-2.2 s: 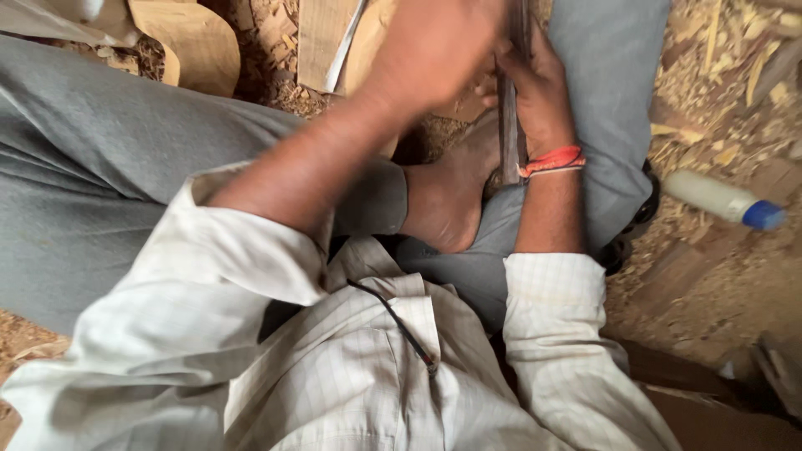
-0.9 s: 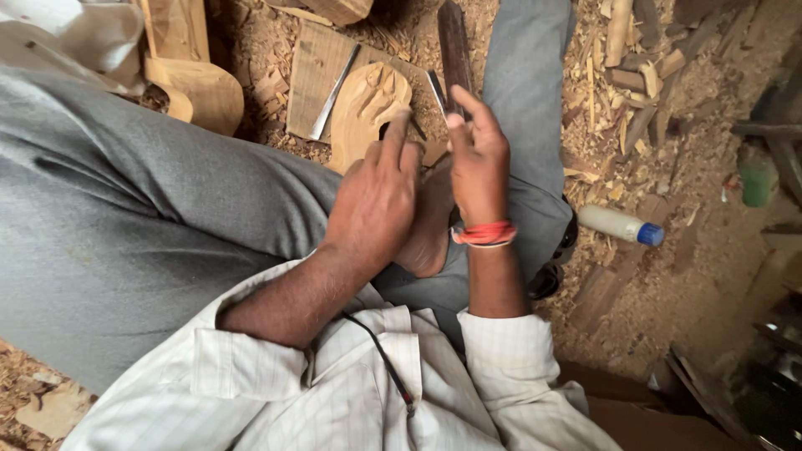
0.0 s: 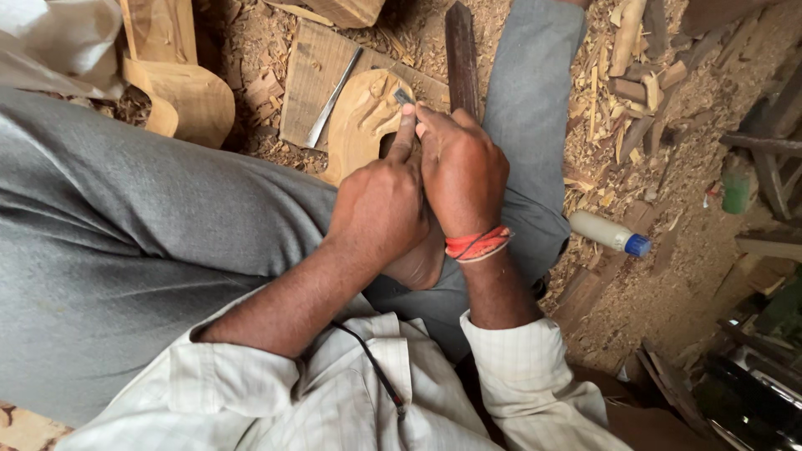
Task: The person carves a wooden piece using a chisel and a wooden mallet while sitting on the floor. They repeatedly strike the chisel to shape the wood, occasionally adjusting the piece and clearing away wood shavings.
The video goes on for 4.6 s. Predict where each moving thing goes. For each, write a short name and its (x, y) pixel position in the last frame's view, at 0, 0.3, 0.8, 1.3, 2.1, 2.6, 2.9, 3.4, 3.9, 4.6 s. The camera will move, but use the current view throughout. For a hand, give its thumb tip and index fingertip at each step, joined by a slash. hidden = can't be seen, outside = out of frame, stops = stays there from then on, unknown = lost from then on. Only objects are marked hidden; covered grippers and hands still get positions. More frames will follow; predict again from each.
dark wooden mallet stick: (462, 65) (462, 65) (462, 65) (462, 65) (462, 65) (457, 87) (463, 102) (463, 102) (463, 102) (465, 94)
wide flat steel chisel: (405, 100) (404, 96) (406, 94) (406, 99) (409, 88) (441, 122) (457, 139) (433, 131) (438, 164) hidden
left hand: (413, 203)/(415, 145) (414, 197)/(414, 145) (420, 197)/(417, 130) (431, 196)/(422, 144) (429, 189)/(417, 139) (424, 198)/(428, 171) (436, 218)/(436, 198) (433, 207)/(432, 191) (418, 189)/(416, 174) outside
right hand: (426, 128)/(423, 108) (425, 122)/(420, 100) (425, 117)/(418, 98) (426, 113)/(418, 100) (428, 102)/(422, 90) (480, 92)/(472, 71) (457, 159)/(446, 149) (430, 148)/(426, 138) (450, 171)/(450, 153) (458, 146)/(471, 125)

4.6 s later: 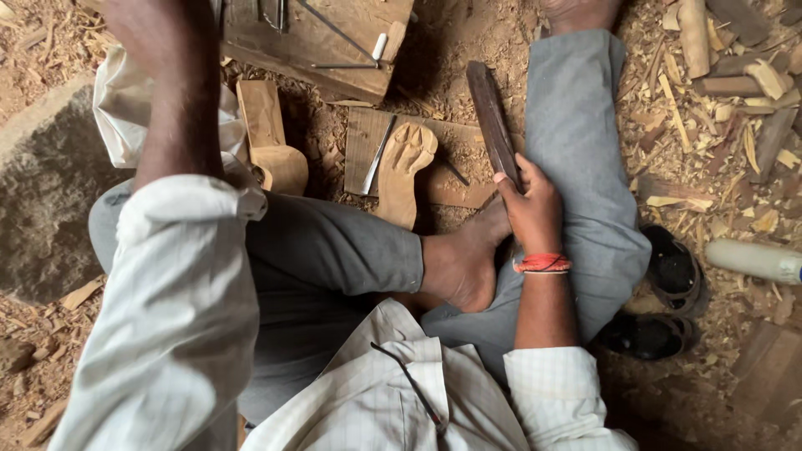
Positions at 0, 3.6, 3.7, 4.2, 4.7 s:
dark wooden mallet stick: (494, 128) (528, 160) (523, 165) (502, 149) (500, 146)
slender shiny steel chisel: (378, 155) hidden hidden (345, 128) (345, 143)
right hand: (498, 175)/(517, 155) (516, 168)/(522, 151) (512, 163)/(518, 147) (491, 167)/(495, 171) (494, 172)/(516, 137)

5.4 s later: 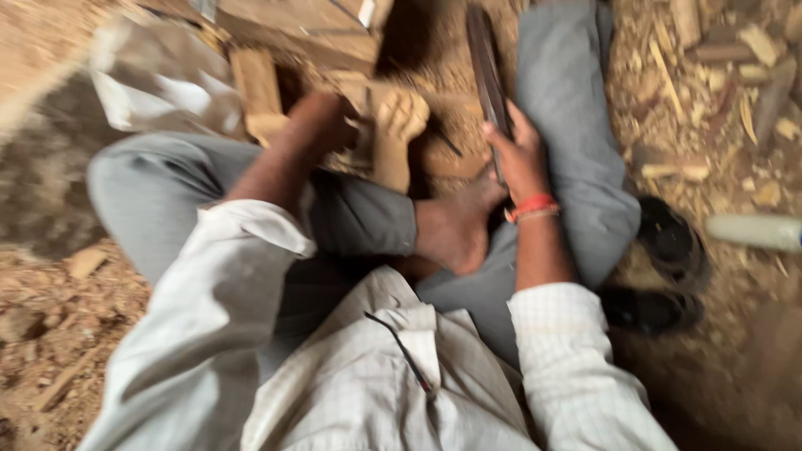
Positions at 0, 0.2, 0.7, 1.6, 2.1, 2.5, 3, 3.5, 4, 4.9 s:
wide flat steel chisel: hidden outside outside outside outside outside outside outside outside (301, 2)
thin dark steel chisel: hidden outside outside (324, 38) outside outside stops
left hand: (349, 135)/(350, 125) (349, 107)/(343, 101) outside (324, 32)/(317, 10) outside outside outside outside outside (313, 34)/(329, 35)
right hand: (483, 126)/(498, 98) (484, 122)/(502, 95) (481, 130)/(497, 104) (478, 123)/(492, 101) (481, 133)/(492, 109) (482, 135)/(490, 110) (481, 134)/(488, 109) (475, 130)/(483, 107) (476, 127)/(485, 104) (485, 125)/(488, 110)

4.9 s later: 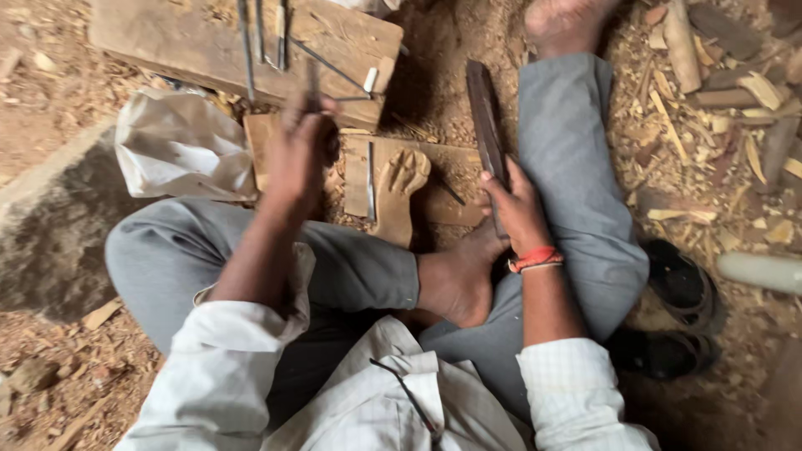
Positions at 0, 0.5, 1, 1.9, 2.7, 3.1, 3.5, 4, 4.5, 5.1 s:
dark wooden mallet stick: (487, 135) (487, 142) (490, 151) (529, 144) (493, 174) (494, 165) (533, 158) (430, 314) (420, 301) (638, 232)
wide flat steel chisel: (311, 85) (427, 118) (430, 126) (442, 133) (368, 147) (384, 197) (435, 215) (434, 215) (434, 207) (473, 221)
left hand: (322, 108)/(336, 108) (433, 105)/(441, 104) (431, 137)/(427, 129) (431, 149)/(433, 140) (384, 165)/(379, 160) (416, 204)/(405, 198) (429, 244)/(444, 231) (437, 241)/(442, 225) (433, 238)/(438, 223) (485, 245)/(486, 223)
right hand: (486, 176)/(489, 161) (487, 180)/(496, 154) (491, 176)/(509, 151) (520, 177)/(544, 116) (492, 203)/(494, 186) (504, 193)/(495, 194) (510, 224)/(533, 208) (468, 261)/(486, 263) (463, 260)/(481, 257) (552, 279)/(558, 254)

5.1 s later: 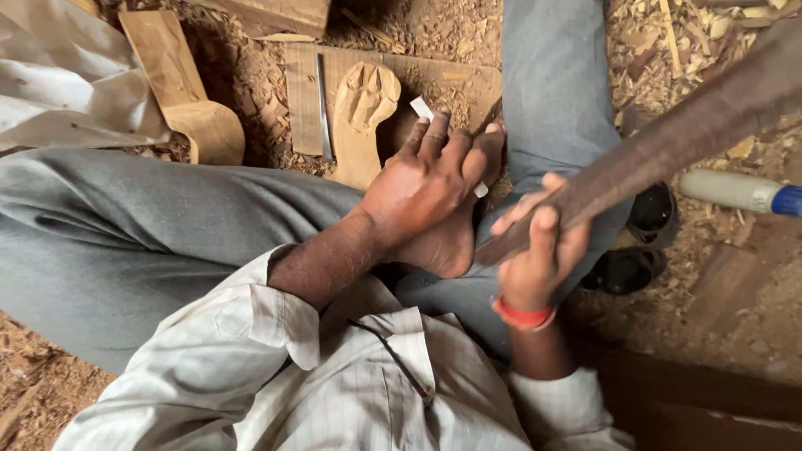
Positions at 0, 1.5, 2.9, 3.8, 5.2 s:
dark wooden mallet stick: (652, 153) (572, 162) (577, 138) (595, 137) (491, 142)
wide flat steel chisel: (447, 144) (444, 129) (449, 113) (445, 107) hidden
left hand: (462, 173)/(463, 145) (485, 157)/(463, 122) (485, 139)/(464, 107) (477, 123)/(460, 102) unknown
right hand: (545, 215)/(550, 179) (486, 234)/(496, 192) (515, 209)/(515, 174) (514, 214)/(519, 173) (475, 167)/(470, 150)

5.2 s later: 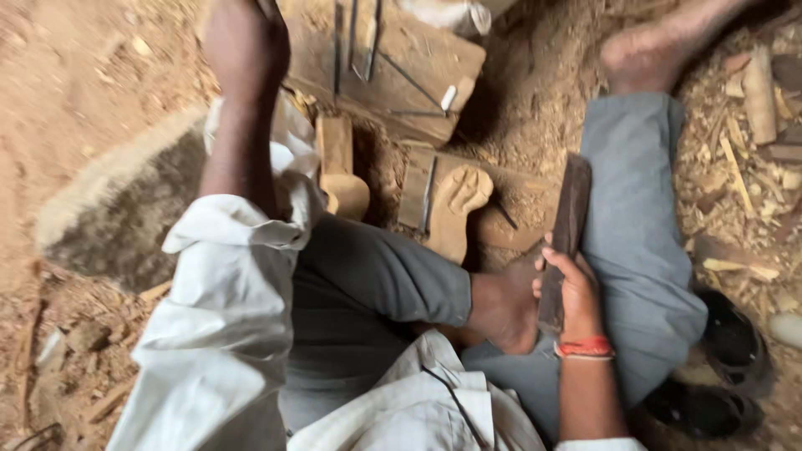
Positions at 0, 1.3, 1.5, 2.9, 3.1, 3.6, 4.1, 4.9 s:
dark wooden mallet stick: (566, 232) (556, 226) (558, 225) (542, 206) (558, 163) (548, 106) (590, 182) (570, 281)
small narrow dark gouge: (504, 213) (504, 213) hidden (457, 123) (462, 133) (469, 124) (445, 124) (490, 206)
right hand: (549, 250)/(545, 237) (555, 236)/(538, 232) (557, 232)/(538, 231) (521, 240)/(530, 217) (537, 219)/(570, 145) (619, 121)/(666, 6) (578, 223)/(602, 188) (609, 294)/(632, 274)

